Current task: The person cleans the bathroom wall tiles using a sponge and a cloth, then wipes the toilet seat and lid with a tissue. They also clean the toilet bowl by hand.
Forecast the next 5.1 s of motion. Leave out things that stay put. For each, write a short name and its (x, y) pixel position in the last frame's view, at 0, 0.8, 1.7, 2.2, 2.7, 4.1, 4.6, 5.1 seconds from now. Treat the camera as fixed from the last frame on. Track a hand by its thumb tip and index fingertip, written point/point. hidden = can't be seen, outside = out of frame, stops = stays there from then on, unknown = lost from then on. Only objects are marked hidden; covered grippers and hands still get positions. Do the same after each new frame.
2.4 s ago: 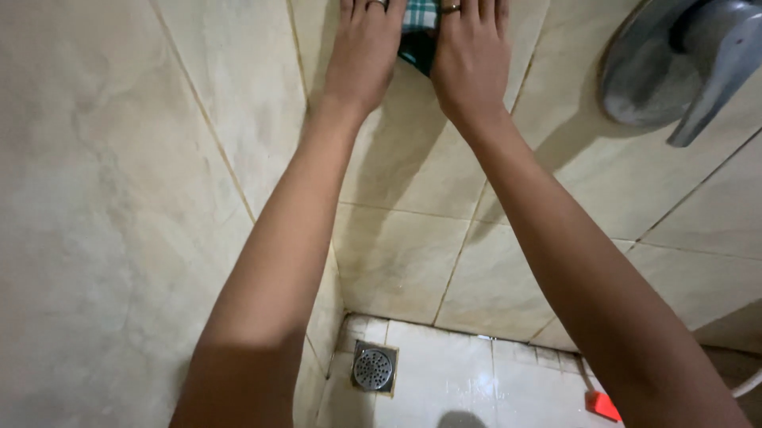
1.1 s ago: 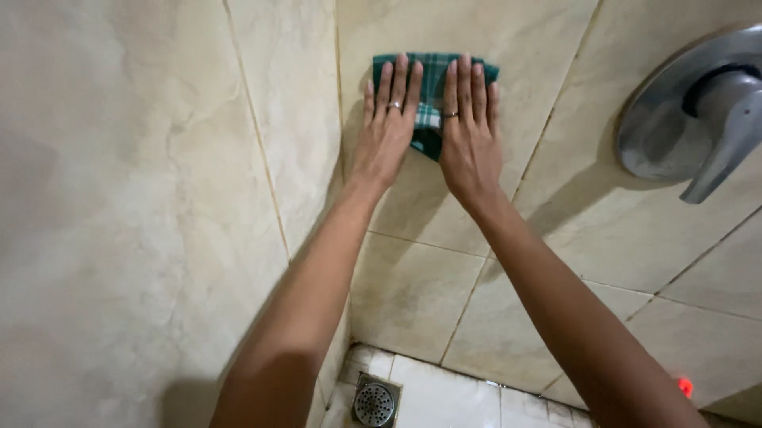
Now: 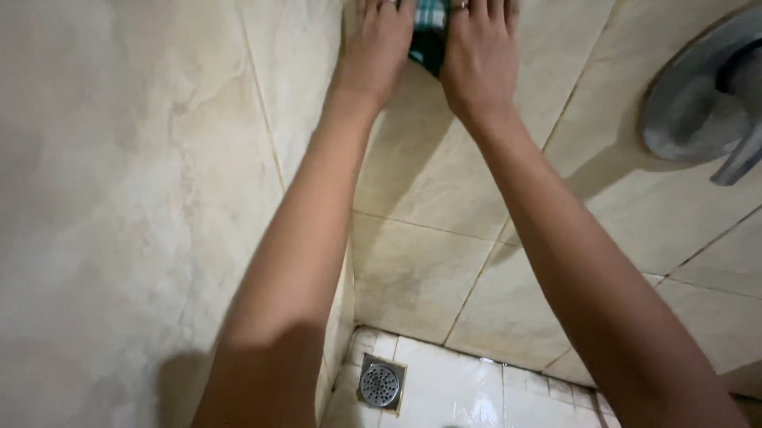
green plaid cloth: (430, 24) (419, 76) outside outside (391, 47) outside hidden hidden
left hand: (390, 36)/outside (376, 100)/(399, 48) outside outside (365, 45)/(365, 30) (353, 15)/outside unknown
right hand: (461, 36)/outside (444, 101)/(448, 52) outside unknown

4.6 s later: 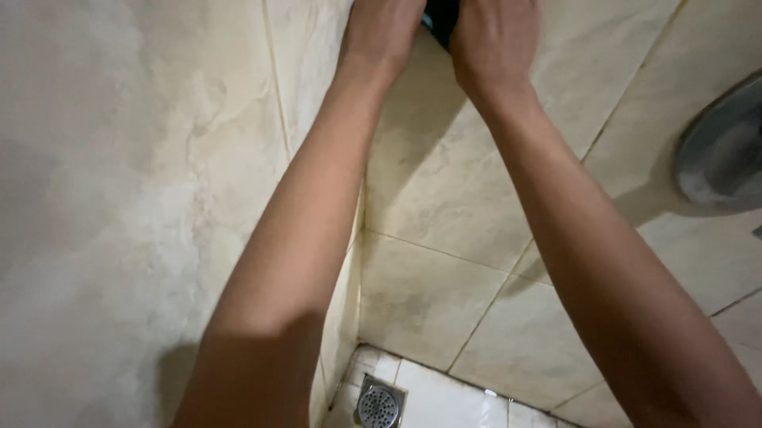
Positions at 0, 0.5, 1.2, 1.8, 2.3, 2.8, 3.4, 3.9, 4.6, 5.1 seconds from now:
green plaid cloth: hidden hidden (416, 196) (445, 194) (536, 130) (536, 160) (507, 210) (527, 162) (525, 142) (509, 181)

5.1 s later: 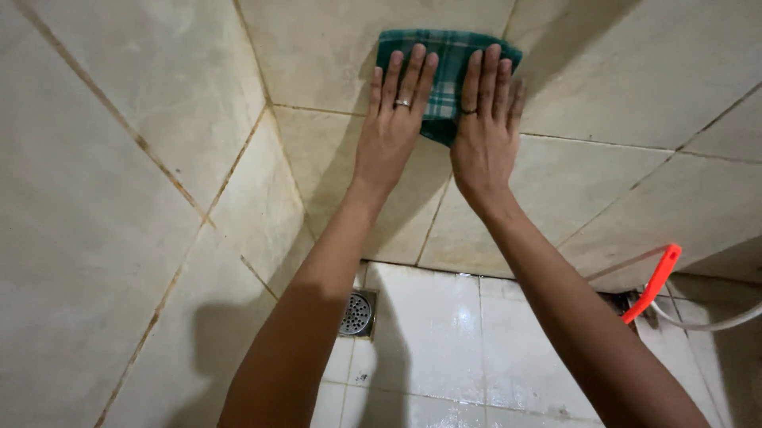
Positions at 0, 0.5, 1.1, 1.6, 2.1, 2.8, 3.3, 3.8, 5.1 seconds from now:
green plaid cloth: (446, 81) (450, 32) (445, 30) (416, 88) (352, 116) (431, 120) (522, 138) (522, 141) outside
left hand: (399, 101)/(428, 60) (389, 62)/(430, 3) (397, 59)/outside (372, 109)/(397, 62) (325, 141)/(337, 96) (410, 159)/(415, 113) (487, 179)/(506, 129) (488, 170)/(509, 128) outside
right hand: (479, 106)/(481, 58) (482, 58)/outside (467, 53)/outside (442, 112)/(443, 61) (383, 134)/(372, 89) (462, 140)/(445, 97) (554, 160)/(545, 119) (544, 167)/(545, 125) outside

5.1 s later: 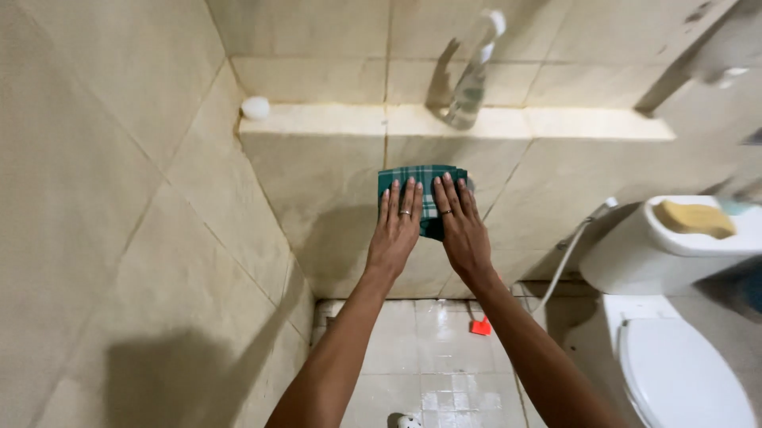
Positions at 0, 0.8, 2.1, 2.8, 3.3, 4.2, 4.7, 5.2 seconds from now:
green plaid cloth: (425, 197) (562, 142) (571, 130) (565, 133) (567, 135) (578, 129) stops
left hand: (402, 222)/(418, 185) (540, 160)/(560, 121) (552, 143)/(566, 112) (571, 153)/(560, 119) (564, 167)/(562, 124) (579, 148)/(567, 114) (581, 155)/(579, 115) (598, 215)/(605, 182)
right hand: (444, 218)/(440, 180) (589, 163)/(591, 120) (606, 135)/(602, 101) (598, 120)/(597, 106) (598, 125)/(600, 110) (602, 131)/(609, 112) (648, 147)/(657, 119) (656, 197)/(672, 167)

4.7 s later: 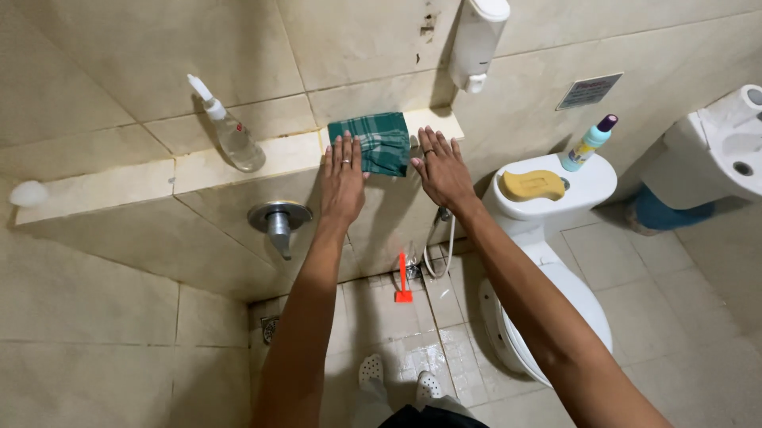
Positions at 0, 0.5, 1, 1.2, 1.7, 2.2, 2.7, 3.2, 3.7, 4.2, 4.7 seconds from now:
left hand: (367, 173)/(354, 137) (398, 220)/(396, 191) (408, 262)/(394, 232) (406, 265)/(392, 235) (421, 273)/(406, 244) (508, 294)/(488, 264) (566, 352)/(539, 322) (560, 349)/(537, 319) (592, 348)/(565, 317) (686, 377)/(658, 350) (734, 398)/(705, 371)
right hand: (413, 159)/(422, 129) (432, 201)/(444, 169) (437, 242)/(449, 212) (432, 251)/(445, 217) (447, 274)/(459, 238) (537, 309)/(542, 271) (596, 362)/(594, 319) (586, 355)/(586, 313) (620, 352)/(618, 311) (726, 387)/(716, 341) outside/(752, 361)

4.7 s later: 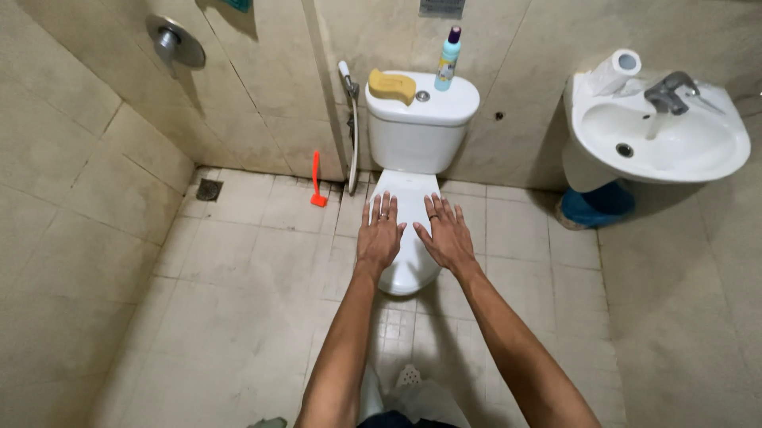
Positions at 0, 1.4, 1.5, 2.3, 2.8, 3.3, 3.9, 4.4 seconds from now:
white toilet lid: (407, 245) (407, 245) (407, 245) (407, 245) (408, 219) (410, 216) (413, 212) (408, 208)
left hand: (405, 223)/(392, 197) (398, 260)/(392, 239) (399, 262)/(393, 241) (405, 273)/(396, 246) (404, 274)/(397, 246) (406, 260)/(402, 235) (411, 251)/(407, 229) (405, 243)/(400, 221)
right hand: (414, 226)/(428, 197) (407, 257)/(417, 236) (407, 259)/(417, 239) (403, 271)/(414, 245) (405, 276)/(413, 248) (411, 263)/(416, 239) (421, 253)/(420, 234) (416, 240)/(420, 223)

